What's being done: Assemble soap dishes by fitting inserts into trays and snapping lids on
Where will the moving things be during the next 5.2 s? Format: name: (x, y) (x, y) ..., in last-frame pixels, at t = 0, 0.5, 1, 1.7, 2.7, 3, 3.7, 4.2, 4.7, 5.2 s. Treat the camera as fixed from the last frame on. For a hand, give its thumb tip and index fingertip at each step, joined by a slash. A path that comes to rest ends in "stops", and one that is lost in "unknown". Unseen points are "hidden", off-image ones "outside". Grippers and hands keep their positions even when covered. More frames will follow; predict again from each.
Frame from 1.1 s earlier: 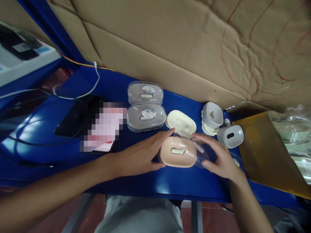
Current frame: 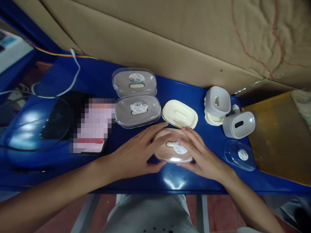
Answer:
peach soap dish: (173, 146) (165, 149) (172, 127) (178, 101) stops
clear lid with sticker: (174, 146) (166, 148) (173, 125) (179, 99) stops
clear lid with sticker: (240, 155) (240, 155) (240, 155) (210, 152) (179, 145) (177, 141) (172, 128) stops
cream oval tray: (180, 115) (180, 115) (180, 115) (180, 115) (189, 96) (210, 130) (180, 161) (169, 159) (170, 168) (171, 166)
grey slotted insert: (239, 125) (239, 125) (239, 125) (243, 127) (215, 151) (215, 151) (221, 148) (193, 163) (171, 164) (170, 165)
left hand: (162, 157)/(176, 136) (149, 157)/(166, 141) (165, 142)/(175, 130) (188, 167)/(204, 158) (166, 156)/(176, 144) (165, 152)/(174, 139) (171, 172)/(174, 162) (158, 180)/(169, 169) (155, 177)/(159, 162) (155, 178)/(158, 163)
right hand: (178, 163)/(175, 139) (192, 134)/(188, 119) (236, 161)/(241, 146) (238, 144)/(236, 133) (189, 109)/(191, 104) (216, 159)/(215, 153) (220, 164)/(218, 155) (197, 180)/(190, 174) (181, 183)/(168, 177) (187, 159)/(178, 146)

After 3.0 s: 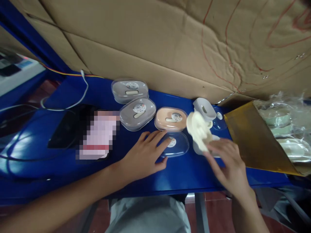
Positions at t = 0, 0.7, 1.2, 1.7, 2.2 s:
clear lid with sticker: (174, 144) (169, 133) stops
cream oval tray: (200, 131) (179, 162) (169, 161) (168, 167) (169, 167)
grey slotted insert: (205, 147) (210, 147) (188, 160) (170, 163) (169, 164)
left hand: (164, 153)/(171, 141) (171, 170)/(173, 161) (159, 181)/(169, 167) (156, 177)/(160, 162) (156, 178)/(159, 164)
right hand: (206, 154)/(204, 148) (211, 162)/(209, 153) (193, 175)/(187, 170) (180, 180)/(168, 175) (184, 158)/(175, 146)

